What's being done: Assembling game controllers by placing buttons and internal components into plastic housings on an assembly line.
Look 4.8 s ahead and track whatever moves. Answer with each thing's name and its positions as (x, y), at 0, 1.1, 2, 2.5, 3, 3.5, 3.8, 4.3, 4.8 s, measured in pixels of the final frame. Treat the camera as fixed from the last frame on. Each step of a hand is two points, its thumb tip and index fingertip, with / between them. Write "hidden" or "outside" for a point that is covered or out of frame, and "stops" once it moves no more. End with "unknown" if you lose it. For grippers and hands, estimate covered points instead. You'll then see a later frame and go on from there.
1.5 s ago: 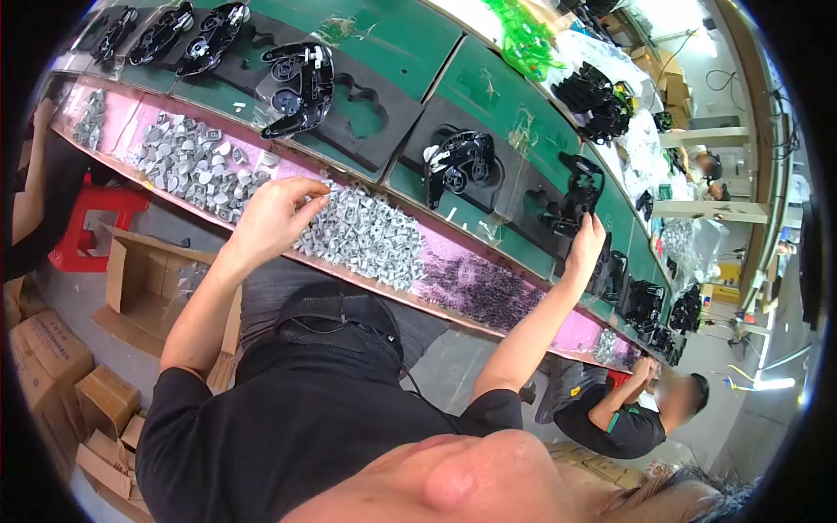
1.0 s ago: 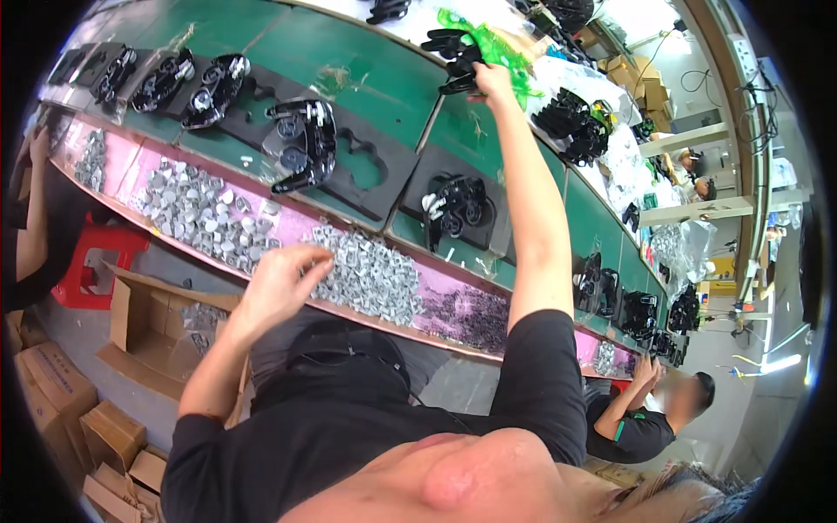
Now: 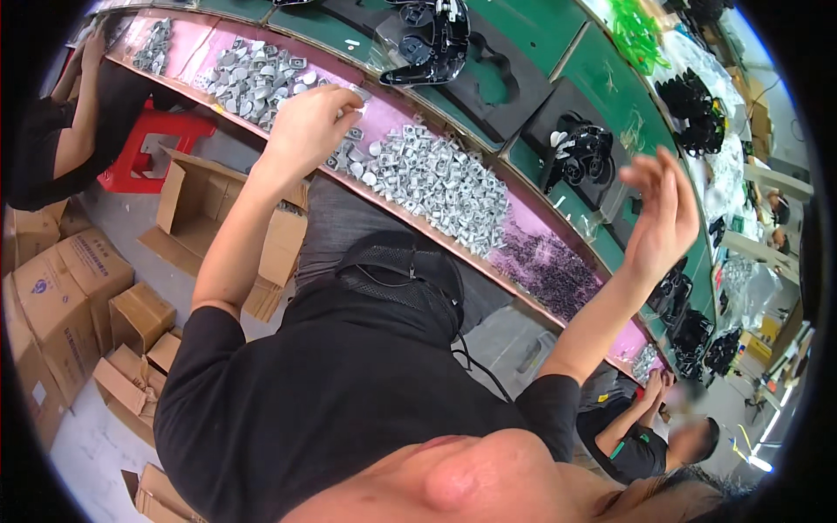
small grey trigger bracket: (360, 109) (424, 143) (486, 219) (475, 209) (338, 108) (354, 121) (423, 200) (442, 184) (437, 184)
grey trigger button cap: hidden hidden hidden hidden (364, 114) (391, 144) (451, 163) (448, 167) (442, 173)
left hand: (357, 113)/(356, 104) (419, 151)/(424, 133) (477, 222)/(480, 211) (466, 216)/(482, 197) (334, 117)/(338, 94) (350, 131)/(354, 107) (419, 204)/(432, 190) (430, 192)/(442, 178) (424, 187)/(431, 179)
right hand: (668, 171)/(658, 145) (528, 231)/(531, 228) (497, 208)/(497, 189) (498, 203)/(482, 189) (368, 139)/(367, 129) (386, 161)/(382, 120) (452, 167)/(447, 147) (467, 169)/(456, 150) (454, 178)/(445, 161)

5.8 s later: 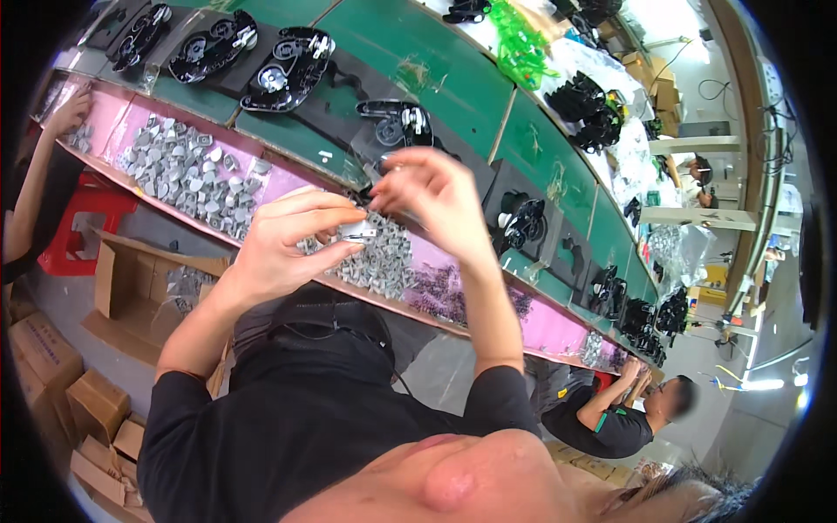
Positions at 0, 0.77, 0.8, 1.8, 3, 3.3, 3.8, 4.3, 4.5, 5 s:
black controller housing: (467, 10) outside outside (431, 248) (411, 256) (401, 249) (484, 215) (516, 216) stops
small grey trigger bracket: (357, 237) (249, 245) (252, 244) (393, 207) (389, 227) (381, 224) (490, 185) (519, 192) stops
grey trigger button cap: (356, 229) (267, 240) (269, 238) (379, 191) hidden hidden hidden hidden hidden hidden
left hand: (352, 248)/(358, 218) (273, 255)/(268, 226) (277, 254)/(272, 225) (372, 206)/(371, 186) (360, 228)/(360, 215) (349, 223)/(352, 212) (318, 197)/(324, 183) (307, 202)/(314, 190) (304, 200)/(308, 188) (331, 222)/(336, 211)
right hand: (396, 171)/(389, 160) (481, 4)/(468, 9) (491, 10)/(482, 13) (432, 225)/(437, 196) (440, 233)/(423, 220) (431, 226)/(413, 231) (515, 230)/(500, 217) (524, 241)/(551, 233) (468, 269)/(471, 262) (425, 279)/(429, 270)

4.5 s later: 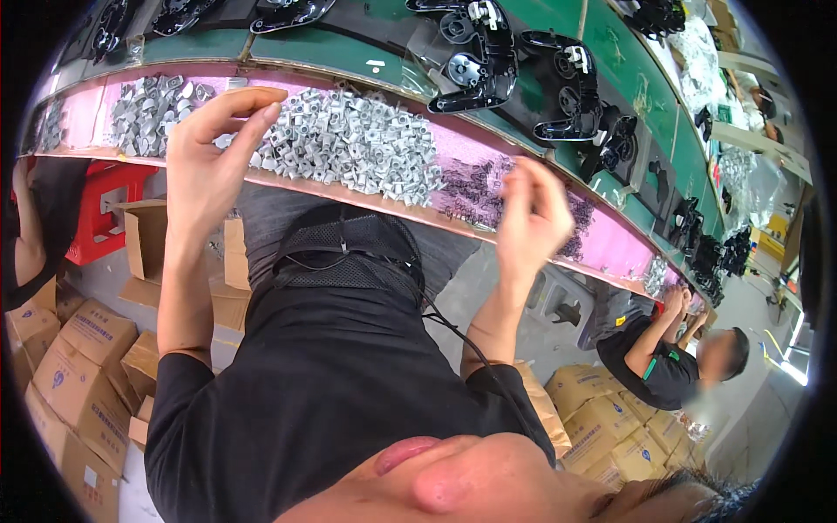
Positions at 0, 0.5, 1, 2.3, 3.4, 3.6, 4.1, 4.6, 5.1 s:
small black spring: hidden hidden (478, 173) (487, 166) (481, 167) (480, 166) (492, 170) (478, 168) (512, 166)
left hand: (272, 109)/(277, 94) (314, 128)/(320, 113) (449, 184)/(468, 163) (473, 166)/(474, 144) (473, 164)/(478, 145) (468, 166)/(472, 152) (464, 138)/(441, 152) (463, 144)/(448, 143) (450, 143)/(442, 143)
right hand: (518, 174)/(522, 164) (467, 187)/(471, 176) (478, 183)/(482, 171) (492, 175)/(497, 164) (478, 179)/(490, 162) (476, 182)/(487, 163) (488, 180)/(494, 170) (472, 179)/(481, 163) (510, 170)/(512, 159)

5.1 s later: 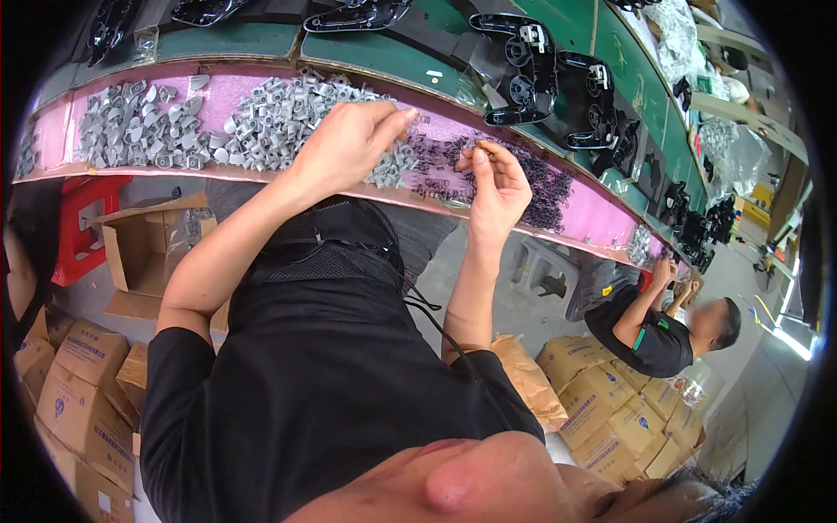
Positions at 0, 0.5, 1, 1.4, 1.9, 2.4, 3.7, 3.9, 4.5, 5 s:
small black spring: (476, 148) (465, 147) (426, 145) (395, 140) (387, 138) (389, 141) (288, 108) (267, 110) hidden hidden
small grey trigger bracket: hidden hidden hidden hidden hidden (253, 88) (273, 132) (263, 134) (126, 139) (170, 161)
grey trigger button cap: hidden hidden hidden hidden hidden hidden hidden hidden (174, 107) (200, 112)
left hand: (409, 128)/(400, 129) (425, 137)/(420, 124) (223, 101)/(221, 87) (201, 113)/(200, 105) (194, 113)/(196, 106) (249, 88)/(246, 85) (267, 146)/(268, 117) (256, 146)/(261, 117) (125, 153)/(120, 131) (171, 168)/(171, 144)
right hand: (473, 152)/(475, 140) (463, 153)/(469, 134) (428, 149)/(438, 128) (396, 146)/(401, 114) (387, 147)/(390, 114) (389, 148)/(391, 116) (294, 113)/(286, 100) (289, 97)/(264, 96) (182, 109)/(170, 100) (191, 116)/(192, 101)

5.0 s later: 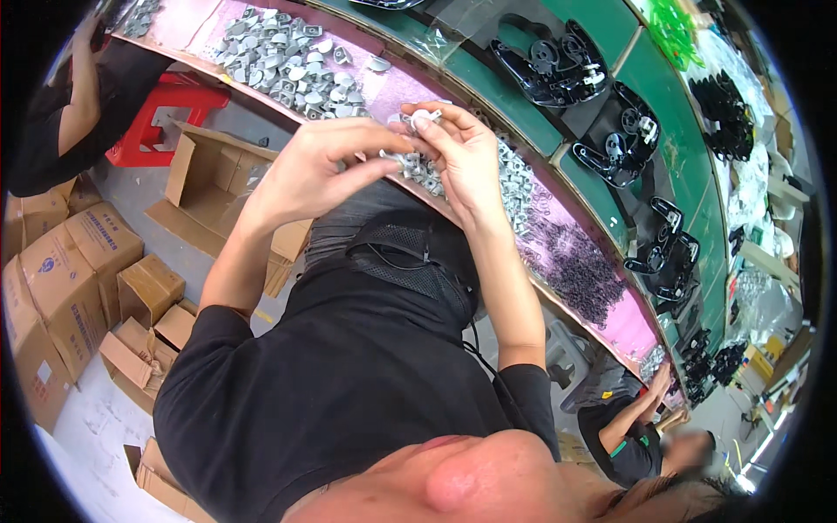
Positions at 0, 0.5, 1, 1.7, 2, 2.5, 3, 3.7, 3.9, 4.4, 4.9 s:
black controller housing: hidden hidden hidden hidden hidden hidden outside outside outside (493, 97) (466, 120)
small grey trigger bracket: (394, 157) (413, 150) (408, 145) (419, 144) (429, 151) (432, 127) (397, 105) (386, 105) (428, 77) (481, 67) (453, 86)
grey trigger button cap: (422, 120) (422, 119) (430, 121) (425, 127) (429, 139) (434, 105) (387, 76) (362, 82) (394, 55) (460, 58) hidden
left hand: (390, 163)/(405, 143) (405, 157)/(424, 139) (401, 150)/(420, 132) (404, 149)/(408, 135) (415, 151)/(428, 112) (423, 125)/(449, 84) (385, 98)/(393, 62) (360, 106)/(366, 71) (387, 78)/(391, 36) (453, 74)/(457, 47) (428, 95)/(461, 55)
right hand: (416, 121)/(413, 102) (453, 112)/(421, 100) (450, 120)/(434, 102) (440, 135)/(429, 116) (445, 144)/(434, 124) (454, 105)/(455, 66) outside outside outside/(603, 4) (517, 109)/(536, 78) (506, 129)/(510, 100)

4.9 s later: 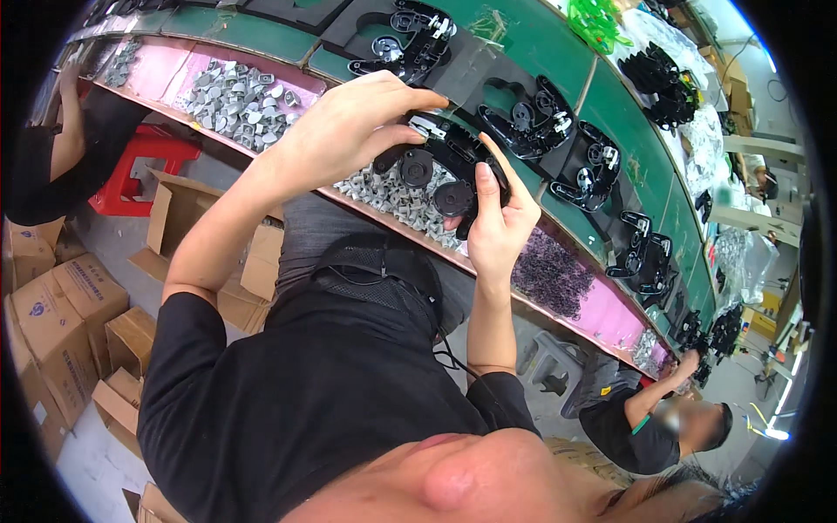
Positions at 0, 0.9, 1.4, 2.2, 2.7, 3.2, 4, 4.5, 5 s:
black controller housing: (445, 157) (438, 169) (424, 82) (439, 79) stops
small grey trigger bracket: (426, 128) (426, 143) hidden hidden (477, 57) stops
small black spring: hidden hidden hidden hidden (485, 198) (485, 195) (474, 185) (416, 155) (405, 159)
small grey trigger bracket: hidden hidden hidden hidden hidden hidden (346, 123) (397, 174) (398, 171)
left hand: (408, 138)/(435, 99) (399, 148)/(403, 137) (351, 85)/(348, 59) (335, 118)/(339, 109) (334, 141)/(335, 134) (352, 129)/(352, 124) (343, 121)/(345, 112) (387, 181)/(390, 167) (388, 180)/(399, 156)
right hand: (480, 161)/(480, 134) (476, 158)/(464, 149) (513, 164)/(498, 136) (489, 196)/(492, 192) (484, 200)/(491, 198) (482, 200)/(490, 182) (473, 191)/(474, 175) (421, 159)/(415, 145) (409, 160)/(405, 147)

